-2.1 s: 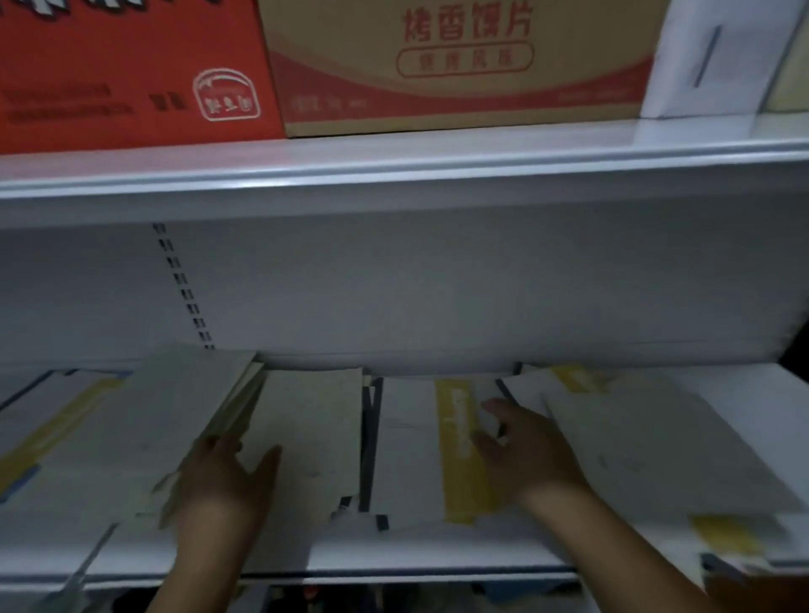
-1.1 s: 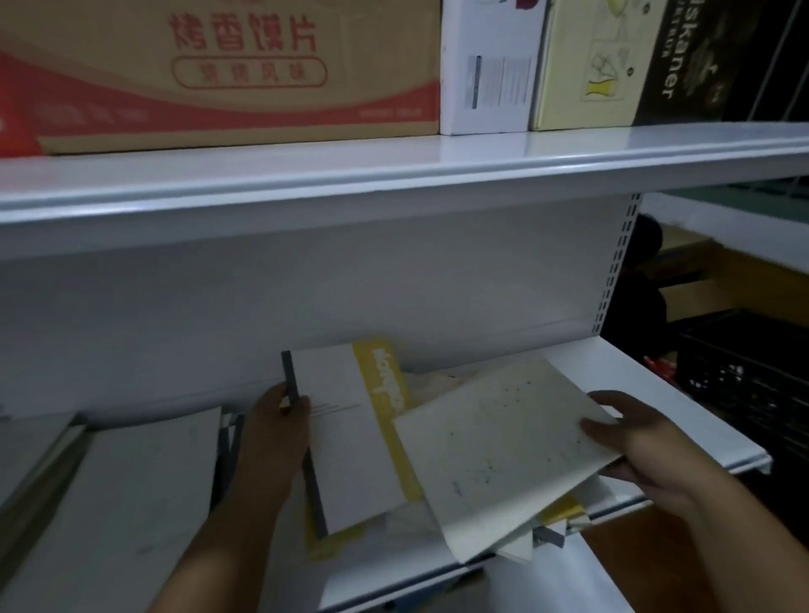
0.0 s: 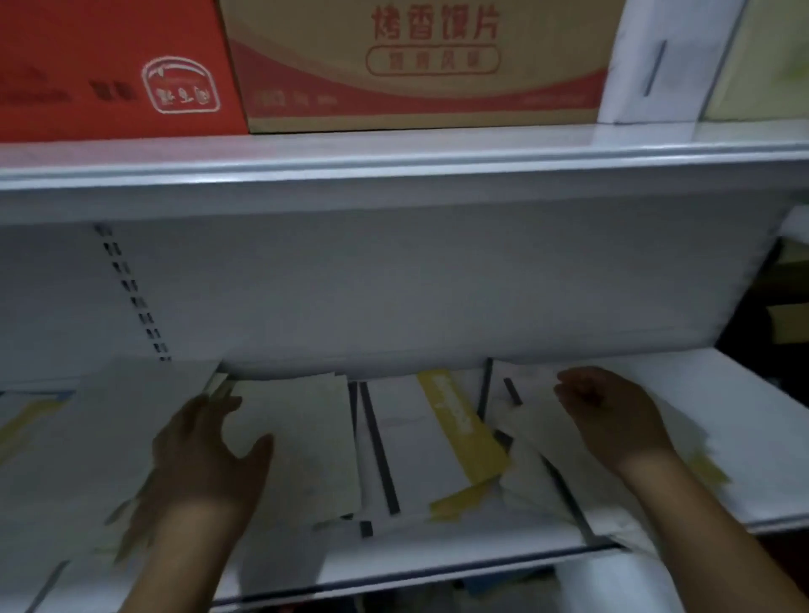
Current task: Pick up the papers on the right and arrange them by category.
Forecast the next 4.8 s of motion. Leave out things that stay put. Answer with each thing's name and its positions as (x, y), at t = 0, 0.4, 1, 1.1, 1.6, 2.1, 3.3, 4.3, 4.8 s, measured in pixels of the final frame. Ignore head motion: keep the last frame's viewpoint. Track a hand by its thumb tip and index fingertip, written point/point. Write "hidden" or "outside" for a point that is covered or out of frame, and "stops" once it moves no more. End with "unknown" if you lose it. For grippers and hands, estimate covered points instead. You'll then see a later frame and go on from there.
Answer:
cream speckled notebook: (582, 455) (622, 443) (439, 379) (383, 381) (274, 446) (307, 438) hidden hidden hidden
cream speckled notebook: hidden hidden hidden hidden (609, 429) (596, 453) (292, 444) (292, 444) hidden
cream speckled notebook: hidden hidden hidden hidden hidden hidden (613, 435) (540, 382) (280, 445)
white and yellow notebook: hidden (673, 501) (615, 460) (626, 459) (440, 439) (429, 436) hidden hidden hidden
white and yellow notebook: hidden hidden hidden hidden hidden hidden (693, 484) (642, 442) (471, 417)
left hand: (267, 441)/(235, 412) (553, 414)/(519, 394) (373, 399)/(377, 387) (316, 406)/(317, 394) (227, 504)/(177, 501) (557, 442)/(520, 436) (271, 458)/(254, 430) (487, 397)/(478, 379) (249, 487)/(205, 443)
right hand: (560, 388)/(551, 378) (693, 462)/(695, 443) (660, 497)/(709, 506) (676, 500)/(709, 503) (484, 438)/(480, 455) (654, 484)/(688, 468) (466, 520)/(462, 517) (661, 464)/(700, 456) (509, 429)/(512, 441)

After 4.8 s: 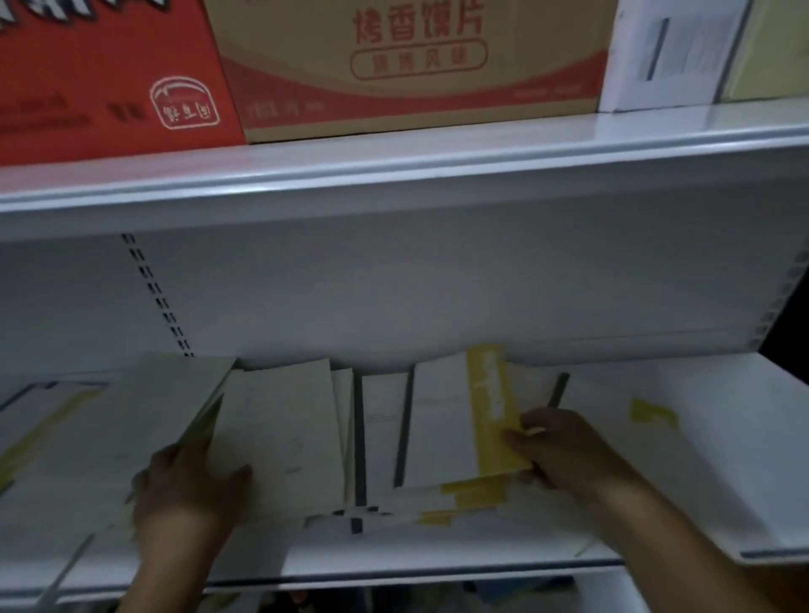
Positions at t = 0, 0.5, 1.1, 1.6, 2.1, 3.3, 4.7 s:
cream speckled notebook: (278, 440) (308, 429) (308, 429) hidden hidden hidden hidden
cream speckled notebook: (645, 474) (587, 472) (650, 490) (322, 413) (259, 442) (252, 450) hidden
cream speckled notebook: hidden hidden hidden hidden (567, 512) (715, 510) (238, 447)
white and yellow notebook: (461, 420) (442, 430) (442, 430) (442, 430) (442, 430) hidden hidden
white and yellow notebook: hidden (615, 394) (615, 394) (609, 455) (585, 399) (437, 427) (427, 436)
white and yellow notebook: hidden (529, 390) (529, 390) (529, 390) (529, 390) (529, 390) (518, 414)
left hand: (249, 478)/(213, 434) (467, 426)/(476, 400) (588, 436)/(573, 424) (281, 423)/(263, 409) (255, 499)/(234, 456) (490, 434)/(479, 427) (334, 430)/(330, 407)
right hand: (501, 433)/(504, 446) (620, 476)/(669, 417) (731, 447)/(742, 426) (635, 410)/(656, 390) (621, 325)/(606, 312) (780, 430)/(743, 396) (553, 462)/(511, 416)

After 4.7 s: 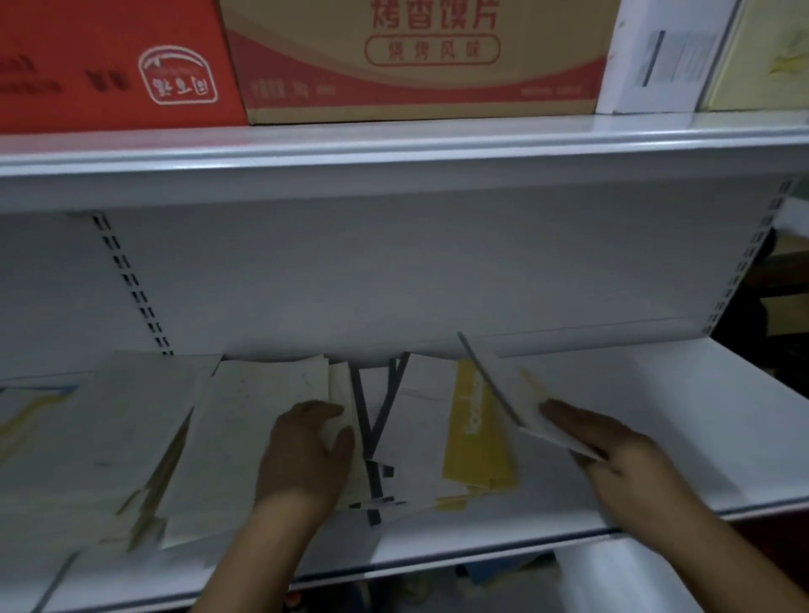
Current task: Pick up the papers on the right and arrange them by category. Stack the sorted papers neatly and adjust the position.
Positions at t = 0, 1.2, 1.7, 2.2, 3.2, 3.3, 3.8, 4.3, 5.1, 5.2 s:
white and yellow notebook: (525, 398) (424, 433) hidden hidden hidden hidden hidden hidden hidden hidden
stack of white and yellow notebooks: (430, 440) (428, 432) (522, 420) (613, 408) stops
stack of cream notebooks: (259, 455) (259, 455) (259, 455) (259, 455) (318, 436) (318, 437) (331, 438) (361, 455) (372, 410) (375, 411)
left hand: (346, 423)/(338, 401) (367, 474)/(370, 478) (369, 471)/(367, 470) (328, 433)/(314, 427) (178, 494)/(184, 474) (178, 491)/(185, 476) (249, 425)/(255, 422) (325, 435)/(333, 426) (321, 459)/(306, 384) (321, 462)/(300, 385)
right hand: (564, 440)/(526, 399) (438, 416)/(436, 407) unknown

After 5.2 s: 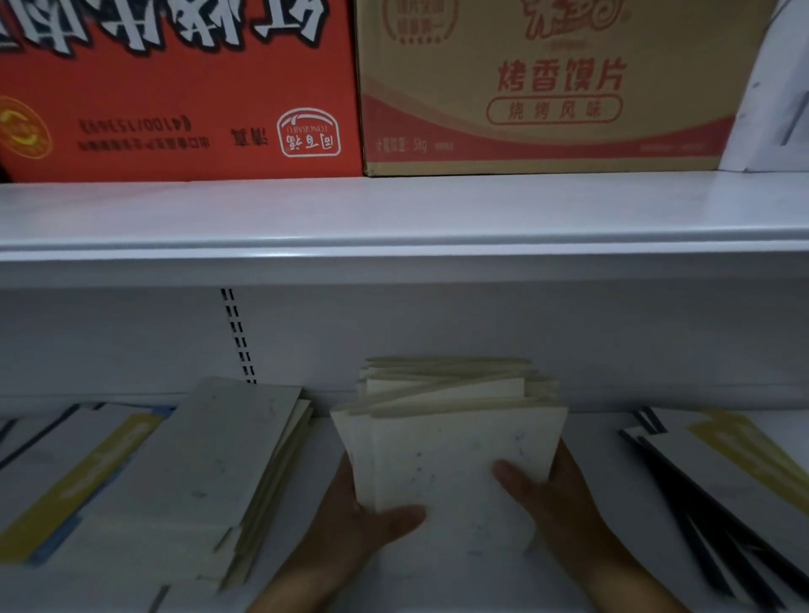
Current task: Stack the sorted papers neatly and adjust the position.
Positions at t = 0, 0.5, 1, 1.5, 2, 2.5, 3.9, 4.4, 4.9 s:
stack of cream notebooks: (453, 461) (452, 470) (450, 462) (450, 459) (417, 457) (398, 464) (400, 465) (390, 460) (390, 460)
stack of cream notebooks: (196, 478) (196, 478) (196, 478) (196, 478) (196, 478) (196, 478) (196, 478) (224, 473) (259, 476)
left hand: (438, 529)/(395, 433) (431, 457)/(383, 387) (390, 400)/(375, 333) (392, 388)/(396, 341) (401, 459)/(391, 443) (364, 438)/(335, 437) (351, 539)/(334, 482) (143, 472)/(116, 466) (135, 472)/(141, 476)
right hand: (480, 460)/(505, 428) (507, 432)/(503, 384) (511, 408)/(502, 367) (522, 416)/(504, 371) (439, 440)/(439, 457) (423, 428)/(430, 458) (434, 540)/(434, 444) (202, 579)/(240, 497) (216, 481)/(233, 483)

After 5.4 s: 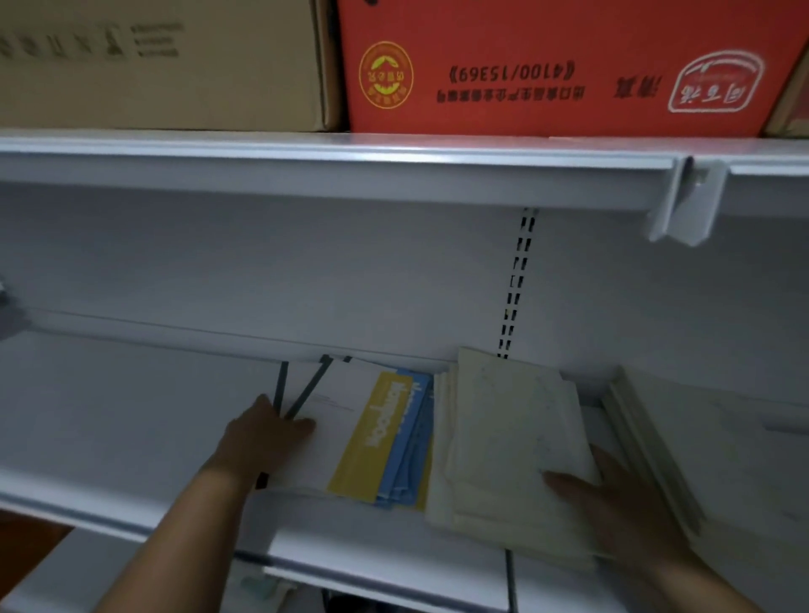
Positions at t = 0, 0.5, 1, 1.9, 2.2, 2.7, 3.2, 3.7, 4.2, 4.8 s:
stack of cream notebooks: (516, 449) (507, 449) (514, 452) (441, 402) (441, 402) (441, 402) (441, 402) (475, 463) (505, 465) (465, 395)
stack of yellow and blue notebooks: (348, 432) (374, 434) (349, 428) (787, 493) outside outside outside stops
left hand: (322, 422)/(289, 423) (352, 409)/(343, 421) (331, 432)/(330, 432) (782, 476)/(767, 451) outside outside (767, 383)/(801, 374) (485, 407)/(466, 424) (514, 400)/(508, 415) (433, 407)/(436, 342)
right hand: (538, 479)/(549, 453) (549, 479)/(556, 449) (560, 472)/(554, 455) outside outside outside outside (544, 434)/(550, 424) (554, 440)/(556, 422) (509, 376)/(519, 347)

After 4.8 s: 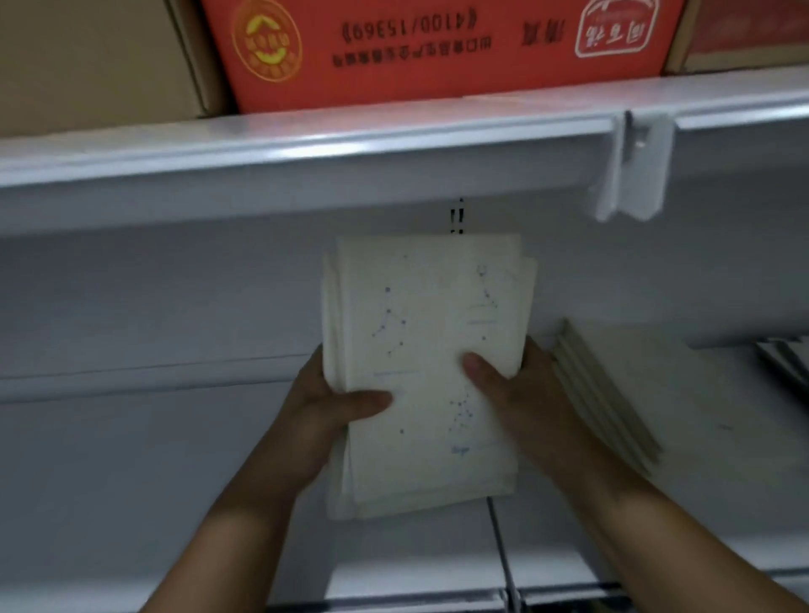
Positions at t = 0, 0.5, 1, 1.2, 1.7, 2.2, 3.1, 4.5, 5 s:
stack of cream notebooks: (427, 373) (402, 390) (419, 414) (420, 411) (400, 431) (409, 422) (415, 415) (402, 420) hidden
left hand: (394, 412)/(385, 340) (298, 448)/(297, 361) (317, 429)/(299, 355) (334, 467)/(304, 401) (310, 479)/(340, 446) (331, 395)/(333, 428) (324, 515)/(311, 485) (332, 388)/(344, 398) unknown
right hand: (466, 362)/(470, 325) (352, 403)/(382, 361) (348, 380)/(397, 342) (352, 418)/(403, 383) (369, 404)/(391, 434) (382, 389)/(409, 414) (404, 526)/(406, 471) (422, 401)/(409, 386) (682, 334)/(707, 339)

